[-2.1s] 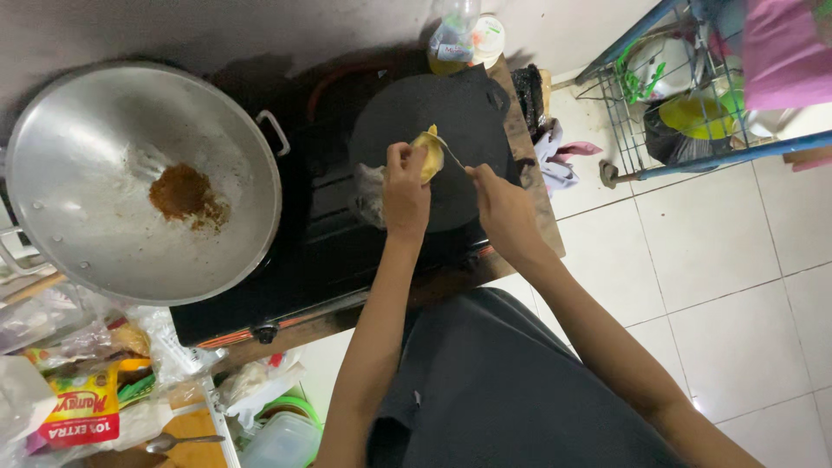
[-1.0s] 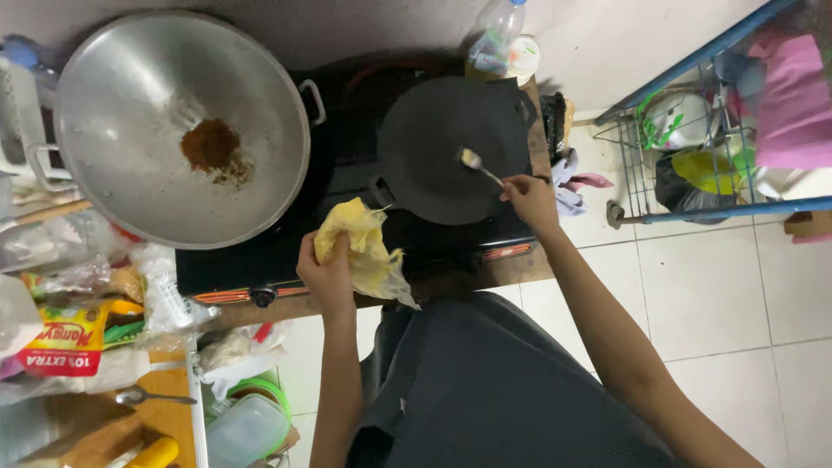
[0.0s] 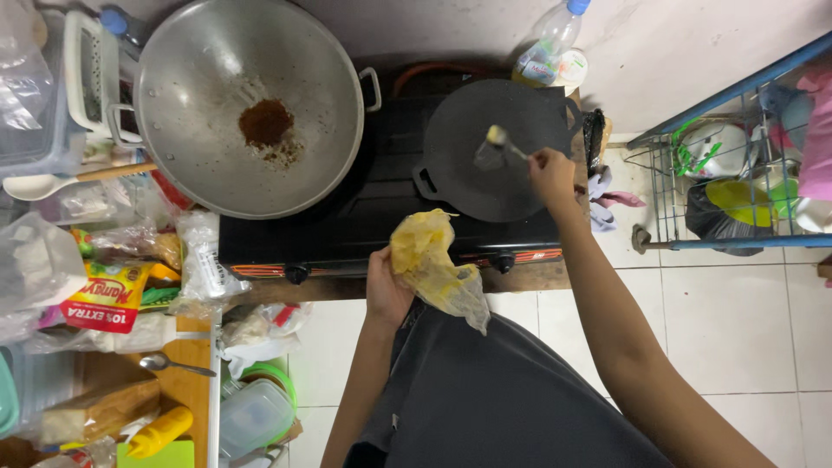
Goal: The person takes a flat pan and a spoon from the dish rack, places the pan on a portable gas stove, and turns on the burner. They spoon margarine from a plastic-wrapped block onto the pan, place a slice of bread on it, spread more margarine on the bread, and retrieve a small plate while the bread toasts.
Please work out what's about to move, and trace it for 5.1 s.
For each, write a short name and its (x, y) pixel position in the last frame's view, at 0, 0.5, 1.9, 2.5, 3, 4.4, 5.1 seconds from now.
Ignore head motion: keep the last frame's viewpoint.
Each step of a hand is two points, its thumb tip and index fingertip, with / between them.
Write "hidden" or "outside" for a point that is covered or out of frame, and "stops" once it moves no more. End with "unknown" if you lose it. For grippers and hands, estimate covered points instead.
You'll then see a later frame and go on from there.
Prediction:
plastic-wrapped margarine block: (432, 260) (396, 252) (388, 247) (387, 243) (386, 244) (378, 240) (377, 225)
metal spoon: (512, 148) (491, 144) (521, 169) (519, 173) (532, 174) (526, 170) (520, 153)
left hand: (383, 246)/(414, 236) (360, 245)/(374, 236) (359, 241)/(374, 228) (358, 235)/(364, 228) (356, 238)/(362, 229) (351, 231)/(347, 237) (350, 221)/(348, 221)
right hand: (520, 155)/(522, 156) (513, 142)/(513, 141) (538, 174)/(539, 175) (540, 176)/(541, 177) (542, 178)/(546, 180) (542, 166)/(541, 172) (541, 157)/(541, 156)

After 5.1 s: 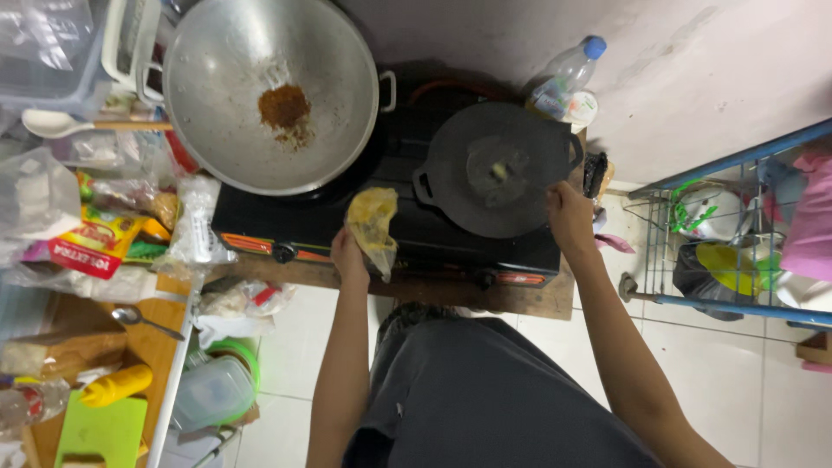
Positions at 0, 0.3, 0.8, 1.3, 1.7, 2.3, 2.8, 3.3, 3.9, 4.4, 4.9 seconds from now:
metal spoon: (523, 181) (525, 181) (530, 178) (504, 171) (499, 174) (519, 167) (191, 337) (82, 449) (89, 424) (88, 420) outside
slice of bread: (81, 464) (81, 464) (81, 464) (81, 464) (81, 464) (81, 464) (81, 464) (81, 464) outside (81, 467) outside
left hand: (348, 217)/(346, 216) (333, 243)/(331, 241) (319, 296)/(310, 295) (316, 298)/(305, 298) (312, 308)/(302, 308) (263, 396)/(256, 399) outside outside (97, 453)/outside (76, 457)/(79, 459) outside
right hand: (542, 188)/(541, 187) (548, 192)/(547, 189) (540, 178)/(542, 179) (531, 174)/(532, 173) (529, 173)/(534, 171) (536, 177)/(533, 180) (220, 328)/(219, 328) (80, 442)/(93, 432) (96, 417)/(107, 409) (103, 409)/(115, 403) outside

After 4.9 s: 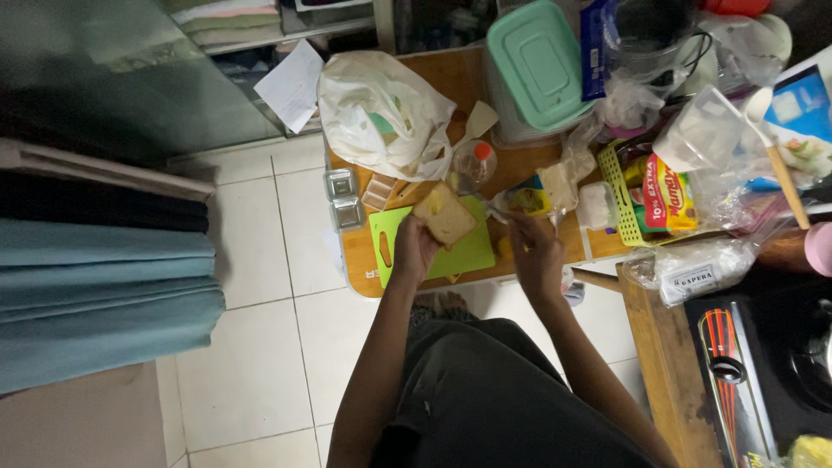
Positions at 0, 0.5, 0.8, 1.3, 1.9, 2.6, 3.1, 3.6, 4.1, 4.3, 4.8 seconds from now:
metal spoon: (502, 214) (523, 224) (616, 284) outside outside outside outside outside outside outside outside
slice of bread: (443, 214) (492, 206) (576, 232) (774, 447) outside outside outside outside outside outside outside
left hand: (417, 211)/(434, 200) (463, 202)/(481, 197) (548, 217)/(568, 220) (756, 410)/(773, 420) outside outside outside outside outside outside outside
right hand: (507, 228)/(507, 217) (559, 252)/(562, 243) (639, 329)/(644, 321) outside outside outside outside outside outside outside outside

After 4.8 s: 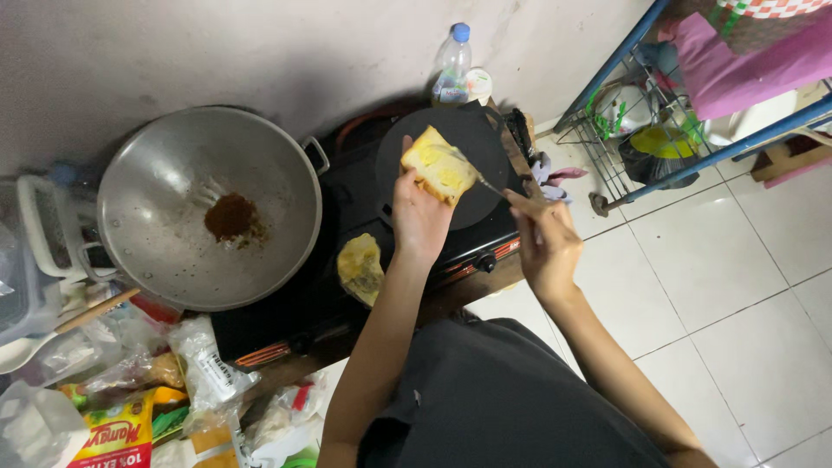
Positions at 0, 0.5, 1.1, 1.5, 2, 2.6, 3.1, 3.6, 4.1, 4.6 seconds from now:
metal spoon: (484, 181) (457, 194) (473, 184) (478, 180) (482, 162) (499, 125) (416, 159) (459, 183) (459, 186) (461, 170)
slice of bread: (439, 165) (435, 153) (444, 158) (444, 162) (432, 164) (473, 166) (436, 155) (437, 164) stops
left hand: (412, 170)/(413, 138) (396, 157)/(394, 127) (408, 160)/(413, 118) (409, 164)/(425, 127) (389, 156)/(411, 134) (414, 182)/(420, 173) (360, 218)/(359, 215) (357, 222)/(354, 216) (380, 279)/(362, 266) (379, 278)/(360, 260)
right hand: (515, 208)/(514, 194) (495, 236)/(488, 220) (515, 211)/(512, 208) (520, 201)/(521, 198) (522, 183)/(525, 180) (488, 167)/(495, 172) (441, 168)/(448, 160) (482, 186)/(480, 181) (477, 194)/(475, 189) (479, 179)/(479, 177)

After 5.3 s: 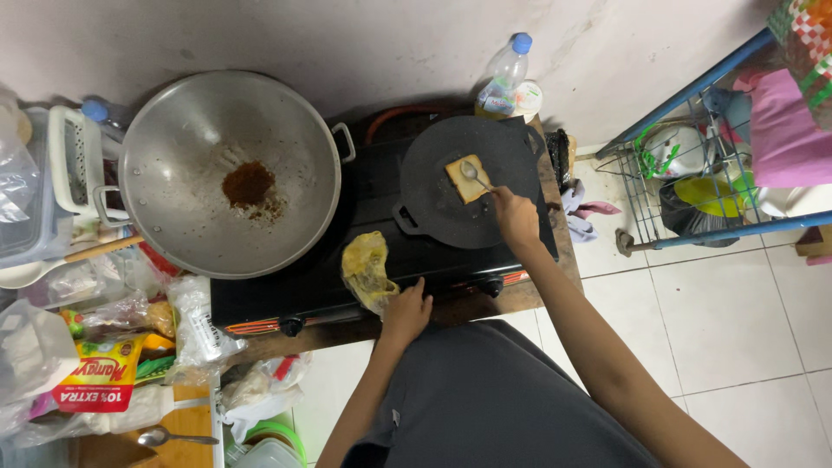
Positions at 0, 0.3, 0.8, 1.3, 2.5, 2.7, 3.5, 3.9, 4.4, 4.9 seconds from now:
metal spoon: (480, 181) (483, 177) (483, 195) (482, 204) (418, 260) (419, 266) (426, 274) hidden hidden hidden
left hand: (430, 296)/(421, 275) (434, 307)/(424, 276) (448, 325)/(428, 326) (446, 318)/(428, 316) (418, 320)/(407, 320) (416, 312)/(410, 311) (568, 343)/(580, 324) (692, 388)/(727, 366) outside outside
right hand: (495, 193)/(495, 190) (498, 189)/(497, 185) (497, 203)/(497, 201) (498, 211)/(499, 207) (437, 268)/(444, 267) (439, 270)/(449, 264) (585, 341)/(591, 328) (727, 399)/(755, 393) outside outside

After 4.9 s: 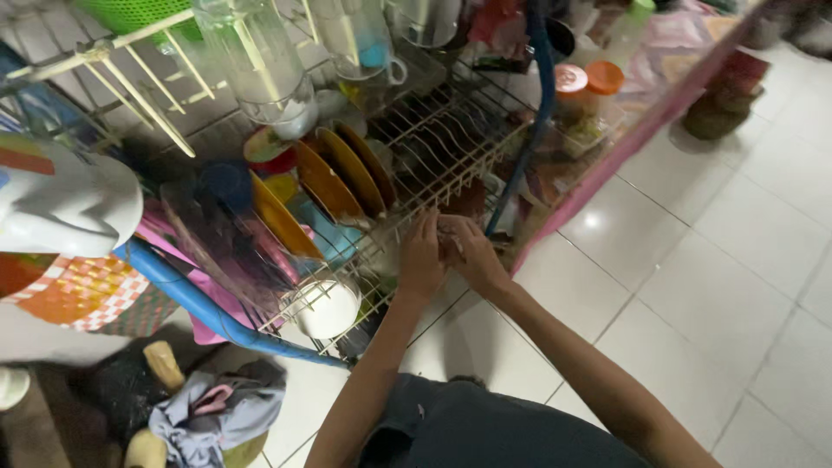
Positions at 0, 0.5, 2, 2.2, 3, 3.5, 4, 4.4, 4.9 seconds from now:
small white floral plate: hidden hidden hidden hidden (346, 137) (354, 132) (354, 119) (379, 118) (387, 122)
left hand: (440, 245)/(434, 211) (399, 161)/(386, 135) (315, 113)/(309, 110) (325, 102)/(318, 99) (327, 123)/(332, 140) (336, 130)/(335, 135) (367, 141)/(362, 142) (394, 151)/(390, 145) (396, 167)/(397, 145)
right hand: (445, 241)/(440, 219) (391, 146)/(383, 128) (324, 117)/(315, 117) (329, 112)/(321, 114) (349, 97)/(353, 98) (364, 115)/(362, 106) (351, 104)/(338, 92) (334, 122)/(324, 111) (325, 135)/(319, 123)

